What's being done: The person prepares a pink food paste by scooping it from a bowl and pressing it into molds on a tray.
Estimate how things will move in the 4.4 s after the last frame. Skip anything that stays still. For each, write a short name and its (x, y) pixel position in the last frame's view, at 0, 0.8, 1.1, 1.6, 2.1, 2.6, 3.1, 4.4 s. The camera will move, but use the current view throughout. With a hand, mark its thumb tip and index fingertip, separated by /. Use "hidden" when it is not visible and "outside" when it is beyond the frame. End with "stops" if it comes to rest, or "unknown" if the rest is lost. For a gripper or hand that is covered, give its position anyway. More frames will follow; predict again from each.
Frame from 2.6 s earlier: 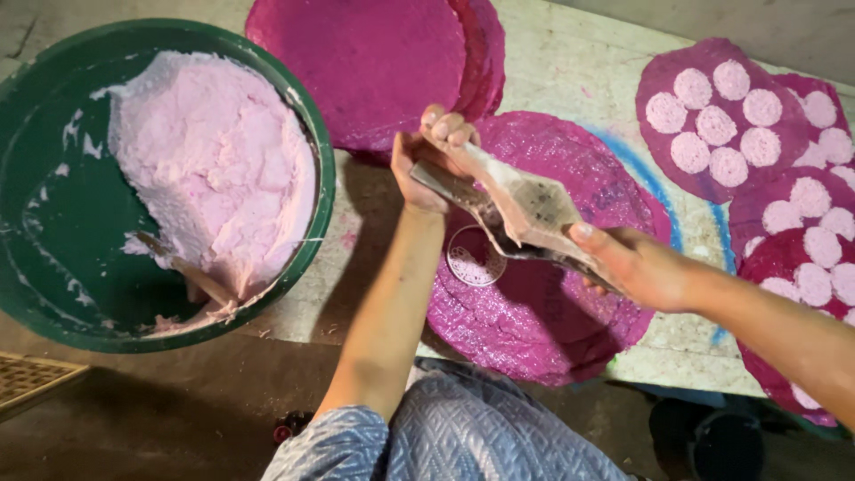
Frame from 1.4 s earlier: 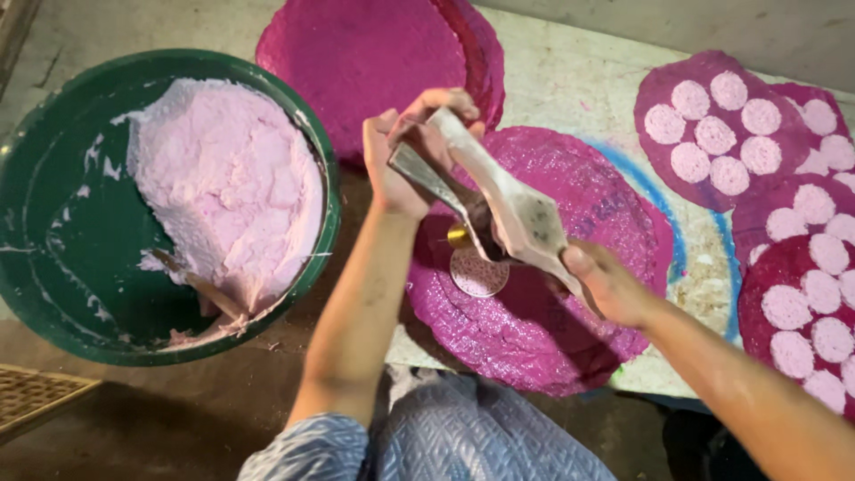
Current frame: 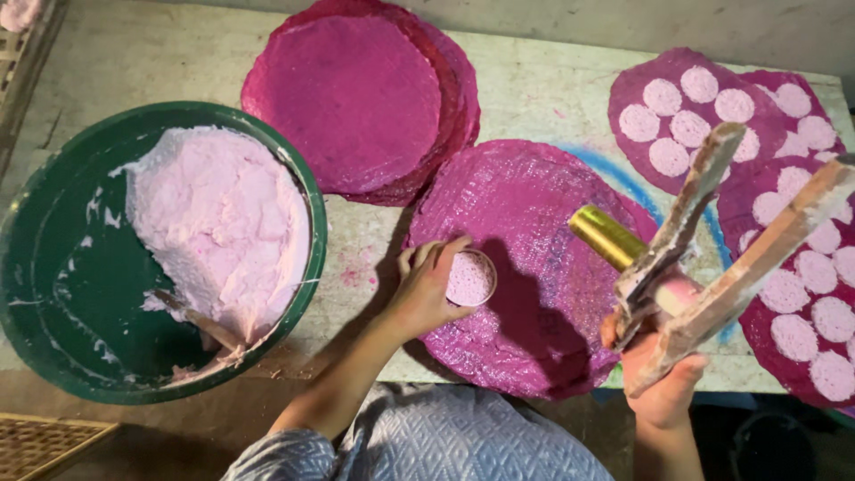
metal hand press with brass nozzle: (675, 283) (560, 243) (511, 206) (498, 207) (477, 198) (488, 191) (505, 179) (465, 418)
white ring mold: (469, 278) (475, 233) stops
left hand: (475, 315)/(465, 238) (446, 179)/(479, 145) (389, 126)/(429, 137) (398, 148)/(421, 150) (377, 129)/(403, 138) (395, 123)/(421, 133) (436, 161)/(458, 157) (432, 352)/(452, 310)
right hand: (711, 369)/(648, 291) (624, 280)/(578, 292) (565, 206)/(568, 261) (540, 202)/(563, 253) (518, 206)/(528, 242) (537, 192)/(555, 233) (564, 217)/(543, 248) outside/(544, 402)

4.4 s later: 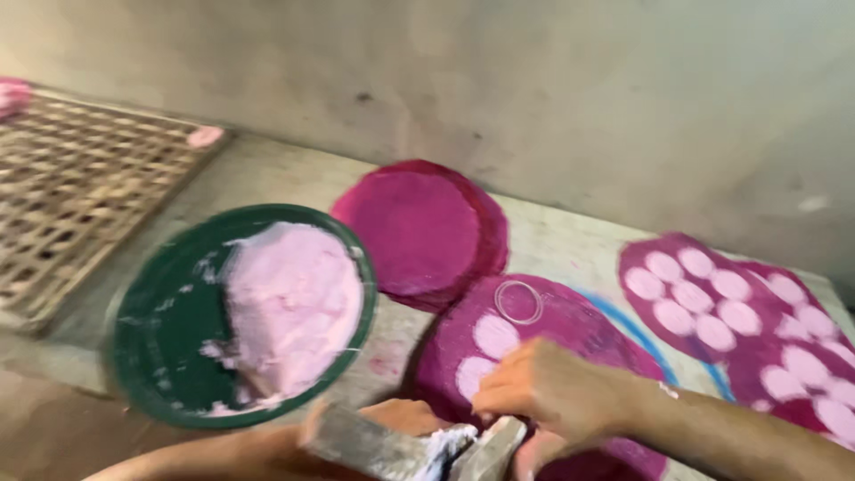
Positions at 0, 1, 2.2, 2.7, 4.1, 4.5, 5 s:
metal hand press with brass nozzle: (441, 452) (104, 255) (95, 253) (148, 290) (141, 291) (150, 295) (90, 246)
wooden spatula: (248, 371) (248, 371) (266, 319) (181, 268) (146, 292) (173, 297) (212, 313)
left hand: (426, 408)/(450, 373) (126, 288)/(128, 262) (122, 261)/(91, 242) (163, 301)/(148, 266) (117, 276)/(146, 259) (170, 307)/(162, 267) (112, 251)/(66, 215)
right hand: outside/(502, 419) (221, 310)/(233, 287) (280, 323)/(268, 321) (194, 273)/(200, 269) (175, 287)/(163, 277) (178, 307)/(174, 294) (214, 323)/(203, 293)

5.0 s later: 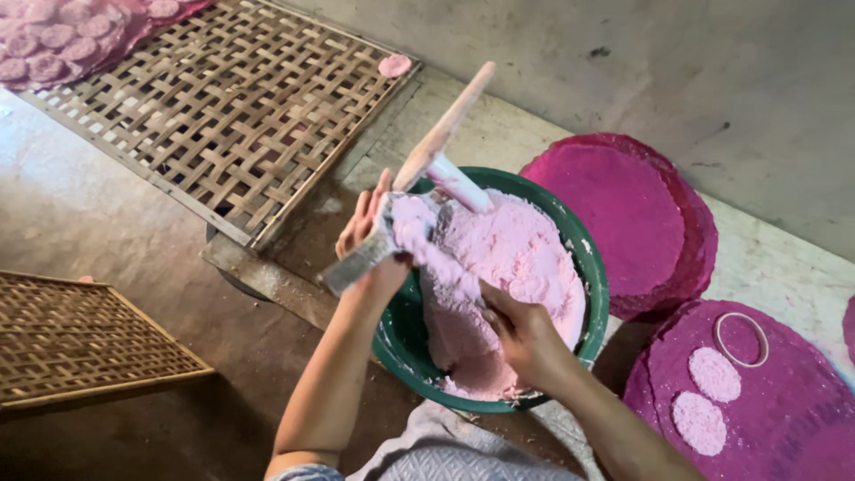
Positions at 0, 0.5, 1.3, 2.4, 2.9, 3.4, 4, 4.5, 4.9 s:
metal hand press with brass nozzle: (407, 211) (421, 208) (369, 218) outside outside outside outside (806, 415) (828, 368)
white ring mold: (740, 339) (740, 339) (740, 339) (740, 339) (740, 339) (740, 339) (697, 368) (718, 360) (718, 360)
wooden spatula: (468, 291) (484, 300) (518, 341) (514, 313) stops
glossy purple round mat: (748, 401) (748, 401) (748, 401) (748, 401) (757, 436) (737, 446) (798, 422) stops
left hand: (424, 221)/(393, 176) (428, 234)/(382, 172) (400, 233)/(369, 195) outside (744, 348)/(742, 312) (636, 365)/(608, 336) (682, 398)/(691, 318) (736, 285)/(804, 277) (739, 273)/(772, 250)
right hand: (493, 311)/(484, 276) (511, 328)/(499, 301) (553, 364)/(532, 354) outside outside outside outside/(835, 460) outside outside/(846, 449)

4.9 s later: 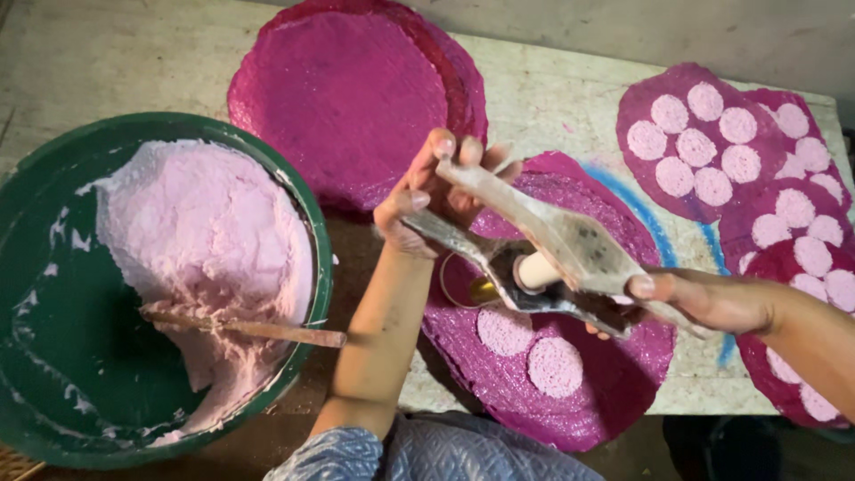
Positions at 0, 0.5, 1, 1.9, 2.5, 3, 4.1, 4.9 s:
metal hand press with brass nozzle: (541, 261) (497, 250) (515, 242) (500, 237) (602, 261) (681, 296) (532, 216) (525, 209)
white ring mold: (468, 279) (468, 279) (468, 279) (468, 279) (463, 278) (505, 240) stops
left hand: (418, 203)/(442, 160) (355, 176)/(390, 156) (395, 159)/(423, 152) (388, 145)/(414, 137) (464, 308)/(463, 218) (508, 280)/(507, 187) (431, 147)/(444, 149) (432, 139)/(448, 141)
right hand: (629, 281)/(591, 303) (563, 259)/(546, 284) (566, 256)/(564, 295) (555, 249)/(546, 288) (673, 324)/(593, 290) (751, 372)/(641, 307) (576, 212)/(590, 263) (573, 209)/(588, 256)

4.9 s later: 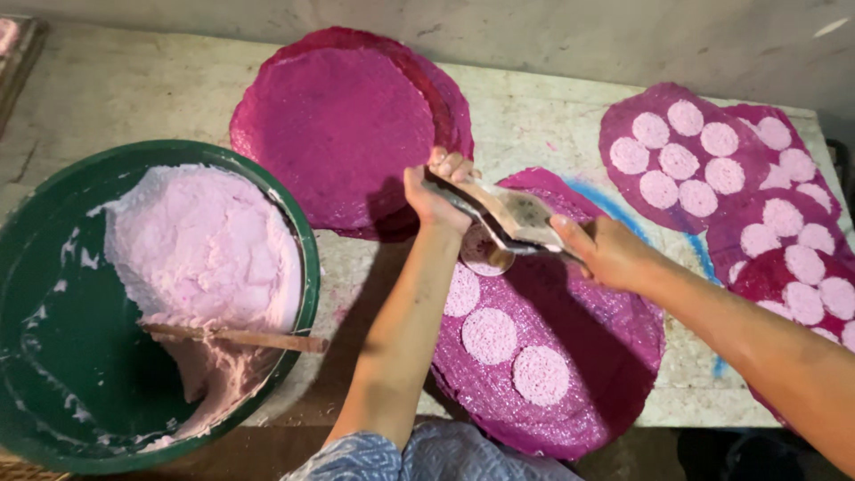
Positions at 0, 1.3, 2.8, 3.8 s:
metal hand press with brass nozzle: (508, 222) (704, 300) (32, 431) outside
white ring mold: (486, 250) (506, 235) (519, 243) (519, 243)
wooden spatula: (235, 335) (235, 335) (235, 335) (265, 357)
left hand: (418, 159)/(432, 161) (516, 263)/(490, 199) outside/(69, 423) outside
right hand: (553, 220)/(573, 266) (741, 371)/(663, 350) (287, 316)/(270, 298) (302, 362)/(259, 352)

